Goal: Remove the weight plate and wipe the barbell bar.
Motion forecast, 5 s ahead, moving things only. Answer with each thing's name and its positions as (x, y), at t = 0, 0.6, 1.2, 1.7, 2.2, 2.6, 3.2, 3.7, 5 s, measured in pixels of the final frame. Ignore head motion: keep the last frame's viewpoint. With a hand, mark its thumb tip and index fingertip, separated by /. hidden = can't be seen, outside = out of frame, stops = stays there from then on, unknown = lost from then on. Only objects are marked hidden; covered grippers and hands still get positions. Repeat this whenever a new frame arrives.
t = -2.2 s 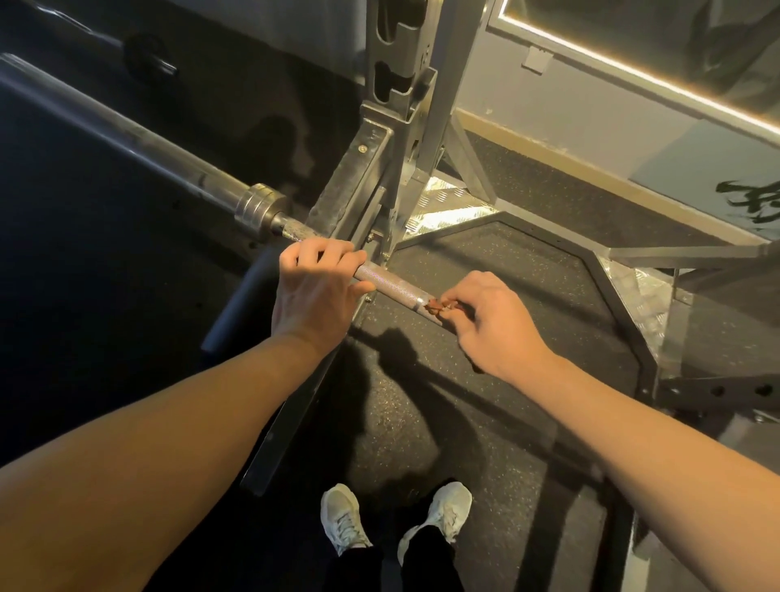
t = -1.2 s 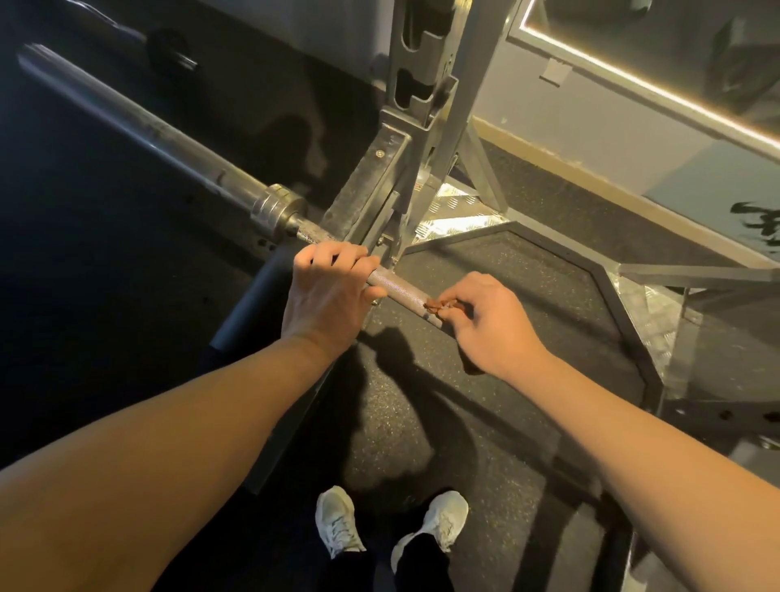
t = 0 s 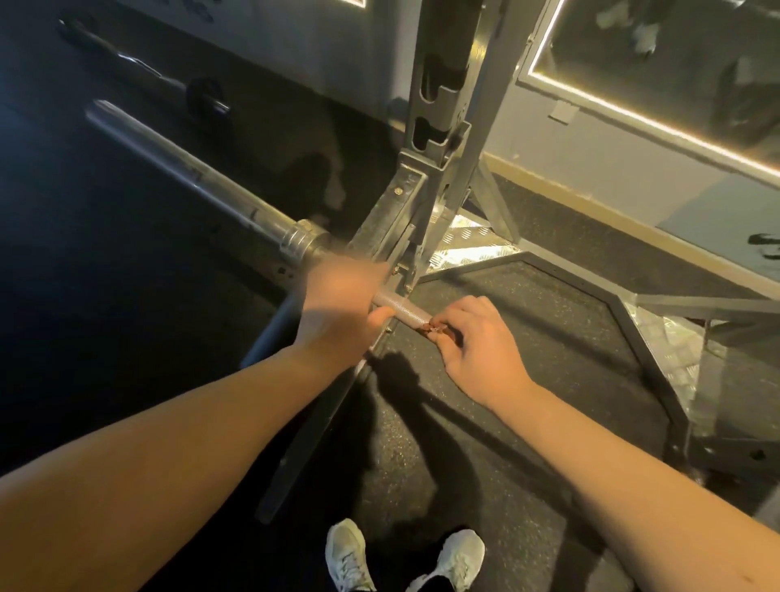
reddish-brown cloth: (436, 328) (431, 314) (414, 310) (409, 308) (429, 319) (418, 303) (402, 307) (338, 257) (511, 400)
long straight steel barbell: (555, 400) (550, 398) (544, 397) (545, 397) (551, 401) (545, 398) (536, 398) (519, 397) (682, 493)
left hand: (389, 302)/(377, 267) (365, 299)/(347, 266) (366, 300)/(349, 265) (367, 299)/(348, 266) (367, 301)/(347, 267) (367, 299)/(348, 267) (366, 300)/(349, 265) (336, 270)/(340, 258) (466, 368)/(473, 364)
right hand: (434, 332)/(433, 325) (428, 312)/(421, 314) (418, 310)/(408, 309) (414, 309)/(405, 306) (431, 319)/(421, 314) (411, 296)/(404, 299) (403, 313)/(390, 310) (343, 262)/(333, 264) (569, 398)/(568, 384)

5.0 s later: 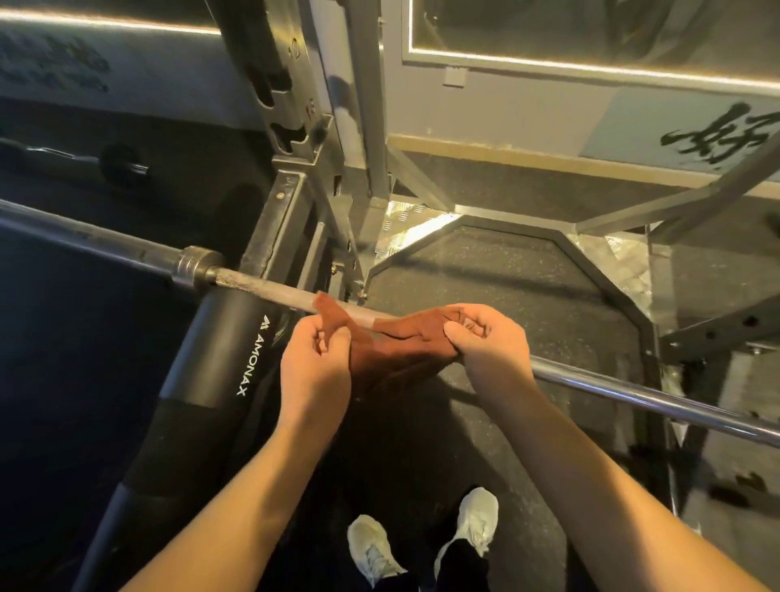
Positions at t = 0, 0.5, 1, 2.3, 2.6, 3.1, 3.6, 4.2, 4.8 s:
reddish-brown cloth: (392, 345) (361, 359) (350, 441) (445, 416) (456, 416) (416, 396) (408, 336) (430, 312) (439, 314)
long straight steel barbell: (603, 386) (603, 386) (603, 386) (603, 386) (603, 386) (603, 386) (644, 397) (636, 380) (637, 377)
left hand: (343, 330)/(347, 325) (361, 348)/(373, 342) (329, 380)/(314, 364) (423, 395)/(410, 395) (438, 392)/(415, 409) (436, 408)/(415, 373) (411, 343)/(409, 332) (429, 309)/(435, 324) (448, 318)/(447, 322)
right hand: (448, 328)/(440, 316) (378, 407)/(391, 326) (376, 423)/(384, 457) (469, 392)/(474, 387) (464, 386)/(463, 398) (442, 387)/(434, 392) (463, 376)/(491, 341) (473, 334)/(483, 328) (515, 326)/(506, 346)

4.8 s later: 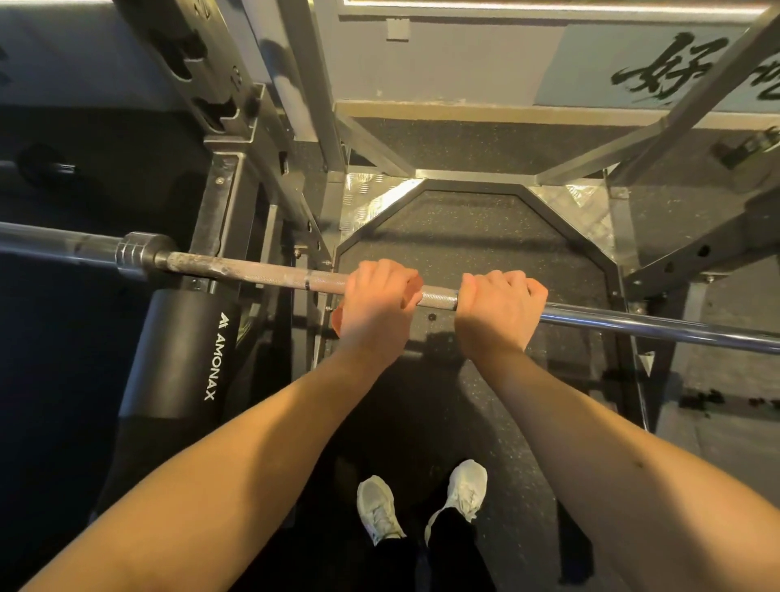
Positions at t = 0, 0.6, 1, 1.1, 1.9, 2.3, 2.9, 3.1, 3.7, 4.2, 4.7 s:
reddish-brown cloth: (403, 287) (376, 277) (402, 287) (381, 284) (424, 282) (286, 272) (325, 282) (322, 281) (249, 269) (371, 287) (413, 282)
long straight steel barbell: (603, 320) (601, 320) (604, 321) (606, 321) (600, 316) (597, 320) (591, 322) (588, 321) (589, 322) (605, 322) (609, 315)
left hand: (414, 289)/(413, 293) (386, 274)/(381, 299) (400, 287)/(404, 300) (361, 282)/(373, 302) (426, 295)/(430, 294) (286, 279)/(293, 264) (324, 292)/(334, 284) (324, 295)/(330, 277) (258, 273)/(268, 261) (357, 284)/(374, 300) (404, 290)/(416, 289)
right hand: (481, 289)/(475, 310) (456, 285)/(468, 303) (459, 292)/(466, 305) (459, 289)/(468, 303) (457, 286)/(472, 305) (459, 292)/(472, 304) (450, 296)/(469, 303) (451, 298)/(466, 303) (452, 298)/(466, 309) (448, 299)/(468, 305) (468, 280)/(477, 304)

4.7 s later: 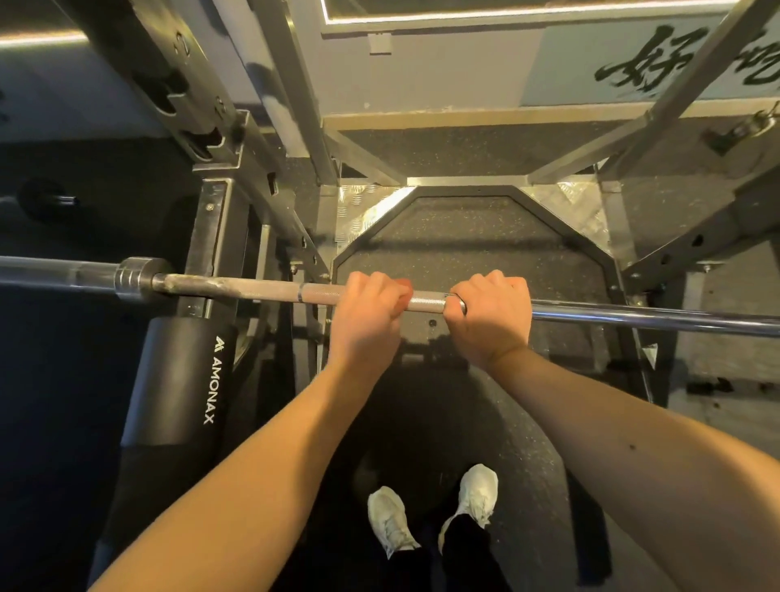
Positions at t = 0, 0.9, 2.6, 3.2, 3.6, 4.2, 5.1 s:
reddish-brown cloth: (401, 294) (398, 291) (412, 308) (400, 301) (319, 296) (277, 298) (306, 299)
long straight steel barbell: (600, 314) (588, 312) (587, 309) (589, 310) (581, 314) (563, 316) (556, 305)
left hand: (393, 303)/(405, 301) (385, 307)/(402, 291) (409, 314)/(417, 308) (396, 309)/(403, 309) (325, 304)/(329, 295) (286, 303)/(285, 296) (305, 290)/(309, 284)
right hand: (455, 289)/(466, 312) (448, 287)/(468, 306) (453, 285)/(470, 308) (454, 282)/(470, 311) (446, 296)/(466, 316) (375, 300)/(386, 293) (376, 283)/(381, 303)

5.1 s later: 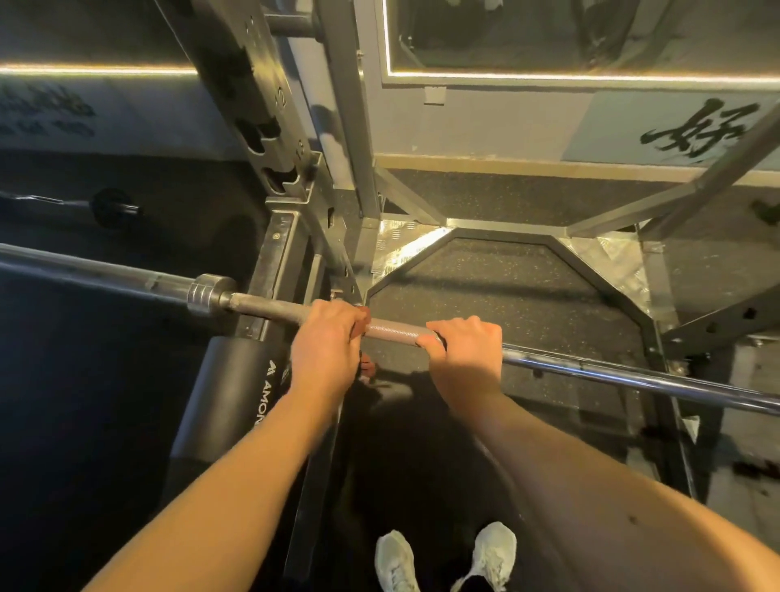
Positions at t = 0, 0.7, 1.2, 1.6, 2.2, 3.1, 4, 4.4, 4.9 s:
reddish-brown cloth: (362, 336) (293, 308) (259, 310) (320, 310) (320, 312) (263, 318) (285, 316) (285, 324) (323, 323)
long straight steel barbell: (615, 373) (597, 371) (556, 358) (545, 344) (555, 345) (553, 365) (565, 366) (565, 364) (561, 360)
left hand: (362, 327)/(367, 321) (292, 309)/(296, 303) (250, 288)/(248, 285) (318, 306)/(325, 300) (316, 304)/(320, 299) (259, 299)/(267, 306) (283, 312)/(282, 313) (276, 308)/(283, 306) (316, 311)/(321, 317)
right hand: (429, 327)/(432, 347) (375, 324)/(374, 327) (372, 308)/(374, 320) (377, 294)/(374, 306) (375, 295)/(372, 319) (365, 327)/(373, 325) (365, 324)/(377, 325) (364, 326)/(376, 325) (365, 318)/(371, 327)

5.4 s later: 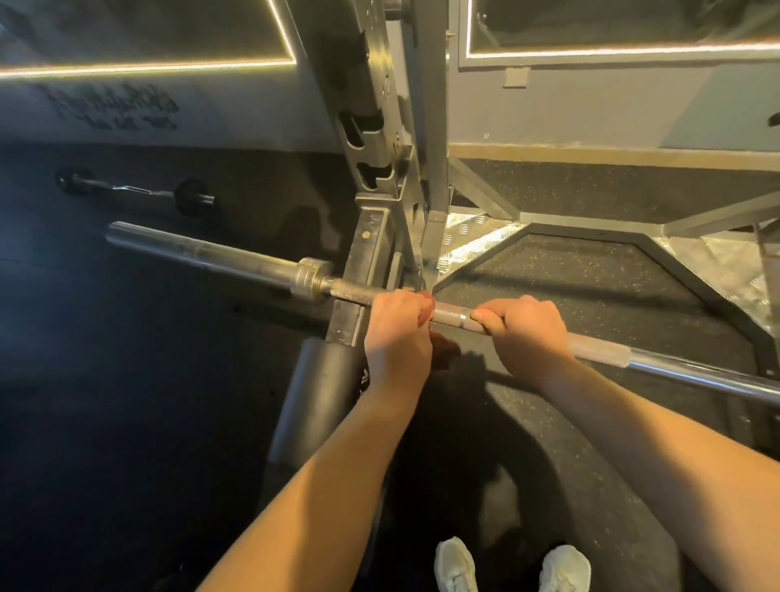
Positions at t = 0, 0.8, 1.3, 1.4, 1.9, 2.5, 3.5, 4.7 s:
reddish-brown cloth: (431, 322) (381, 289) (401, 295) (377, 290) (490, 292) (515, 300) (520, 337) (612, 386)
long straight steel barbell: (735, 382) (737, 360) (759, 365) (762, 366) (771, 352) outside outside outside
left hand: (425, 307)/(429, 307) (382, 274)/(387, 274) (408, 279)/(413, 289) (381, 272)/(382, 270) (478, 285)/(490, 298) (496, 287)/(508, 310) (469, 291)/(470, 305) (530, 359)/(526, 346)
right hand: (480, 303)/(483, 329) (502, 312)/(510, 307) (500, 309)/(502, 300) (501, 311)/(501, 313) (521, 301)/(523, 288) (568, 315)/(569, 291) (527, 324)/(529, 329) (615, 361)/(611, 373)

